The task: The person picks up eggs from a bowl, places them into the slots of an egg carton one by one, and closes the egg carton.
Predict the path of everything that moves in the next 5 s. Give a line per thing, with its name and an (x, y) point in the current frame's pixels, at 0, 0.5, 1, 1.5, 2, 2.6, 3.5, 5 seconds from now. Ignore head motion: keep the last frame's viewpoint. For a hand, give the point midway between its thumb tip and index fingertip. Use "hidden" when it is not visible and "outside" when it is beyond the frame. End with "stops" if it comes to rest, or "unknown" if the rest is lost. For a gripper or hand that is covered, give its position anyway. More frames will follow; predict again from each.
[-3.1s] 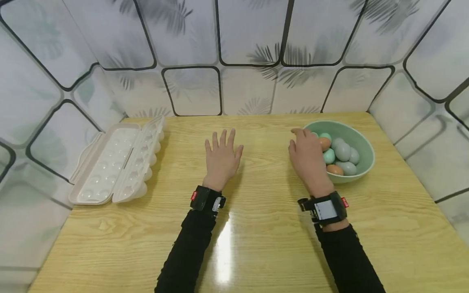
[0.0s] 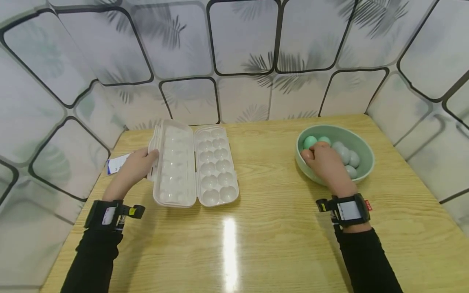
white plastic egg carton: (195, 166) (229, 176) (240, 181) (241, 185) stops
brown egg: (307, 155) (307, 153) (306, 152) (306, 144) (265, 133) (244, 148) stops
left hand: (160, 150) (196, 157) (206, 161) (207, 166) stops
right hand: (311, 154) (310, 153) (311, 152) (305, 142) (262, 134) (244, 147) (245, 146) (314, 148)

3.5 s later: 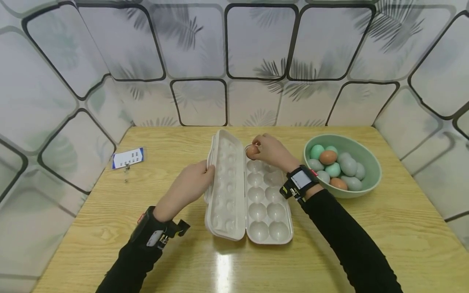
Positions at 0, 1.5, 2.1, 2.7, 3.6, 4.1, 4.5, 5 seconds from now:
brown egg: (328, 157) (326, 157) (324, 155) (322, 152) (324, 153) (291, 138) (268, 151) (267, 152)
right hand: (253, 150) (322, 156) (319, 155) (317, 151) (318, 152) (287, 138) (265, 148) (264, 151)

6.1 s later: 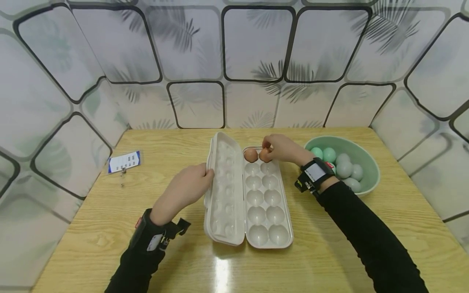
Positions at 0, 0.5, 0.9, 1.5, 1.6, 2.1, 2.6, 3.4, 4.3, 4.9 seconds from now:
mint green egg: (329, 155) (329, 155) (329, 155) (329, 155) (329, 155) (327, 157) (326, 156) (327, 151) (294, 139) (257, 156)
right hand: (264, 151) (289, 140) (315, 144) (327, 151) (326, 153) (321, 157) (323, 159) (324, 151) (290, 140) (256, 157)

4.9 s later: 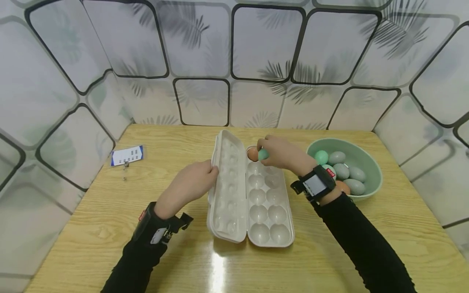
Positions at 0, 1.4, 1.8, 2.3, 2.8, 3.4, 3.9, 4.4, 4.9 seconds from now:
mint green egg: (263, 155) (253, 165) stops
right hand: (260, 156) (251, 166) (251, 166) (254, 163) (274, 155) (304, 150) (315, 153) (320, 160) (317, 154)

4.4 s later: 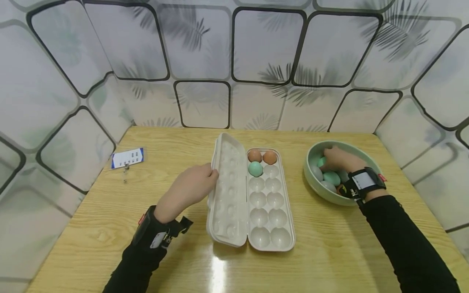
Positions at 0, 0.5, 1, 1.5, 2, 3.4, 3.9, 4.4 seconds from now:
mint green egg: (322, 163) (320, 161) (320, 158) (321, 153) (315, 151) (271, 167) stops
right hand: (321, 162) (318, 156) (315, 158) (317, 155) (312, 153) (268, 167) stops

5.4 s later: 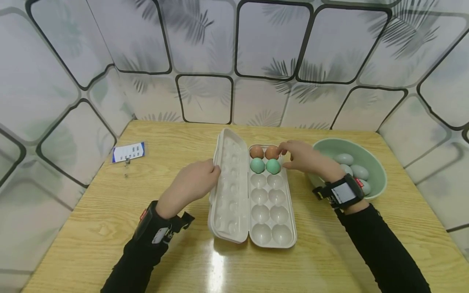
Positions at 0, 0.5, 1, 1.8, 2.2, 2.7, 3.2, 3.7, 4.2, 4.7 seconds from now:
grey egg: (344, 160) (344, 160) (344, 160) (335, 159) (334, 154) (328, 148) (313, 148) (285, 159) (266, 168) (261, 174)
right hand: (281, 160) (319, 151) (334, 156) (333, 161) (331, 156) (322, 149) (308, 150) (281, 160) (263, 169) (257, 176)

